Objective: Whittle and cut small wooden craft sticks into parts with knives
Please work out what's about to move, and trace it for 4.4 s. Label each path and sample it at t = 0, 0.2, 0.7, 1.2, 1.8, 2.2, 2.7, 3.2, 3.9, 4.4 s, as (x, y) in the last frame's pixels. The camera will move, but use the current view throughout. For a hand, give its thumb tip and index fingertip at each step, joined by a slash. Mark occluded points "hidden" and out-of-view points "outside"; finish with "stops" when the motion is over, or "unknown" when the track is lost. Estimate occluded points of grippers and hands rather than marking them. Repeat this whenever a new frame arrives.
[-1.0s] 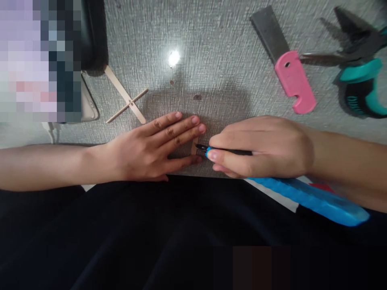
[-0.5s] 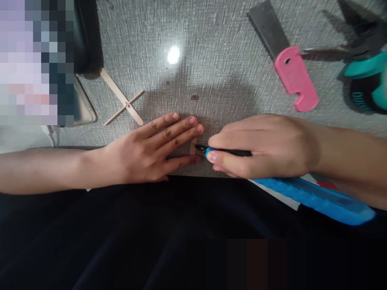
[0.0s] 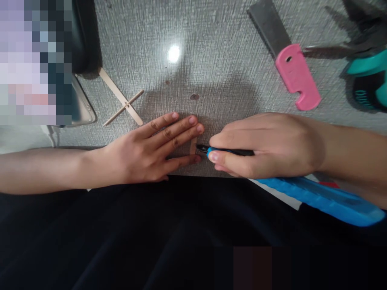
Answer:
blue utility knife: (287, 185) (287, 185) (279, 186) (281, 183) (268, 186) (274, 189) (278, 189) (282, 190) (276, 185) (260, 190)
wooden craft stick: (193, 145) (193, 145) (196, 139) (190, 135) (196, 138) (196, 137) (197, 137) (197, 137) (196, 130) (186, 151)
left hand: (177, 170)/(201, 151) (177, 173)/(199, 152) (174, 170)/(190, 151) (179, 180)/(192, 149) (176, 159)/(183, 149) (175, 154)/(179, 148) (174, 153)/(178, 149) (174, 151)/(177, 148) (184, 180)/(176, 158) (189, 170)/(199, 129)
right hand: (218, 155)/(214, 161) (217, 156)/(214, 160) (214, 157)/(214, 163) (209, 147)/(230, 163) (219, 155)/(210, 162) (218, 155)/(215, 158) (220, 155)/(215, 160) (223, 155)/(217, 161) (214, 151)/(211, 152) (208, 159)/(201, 158)

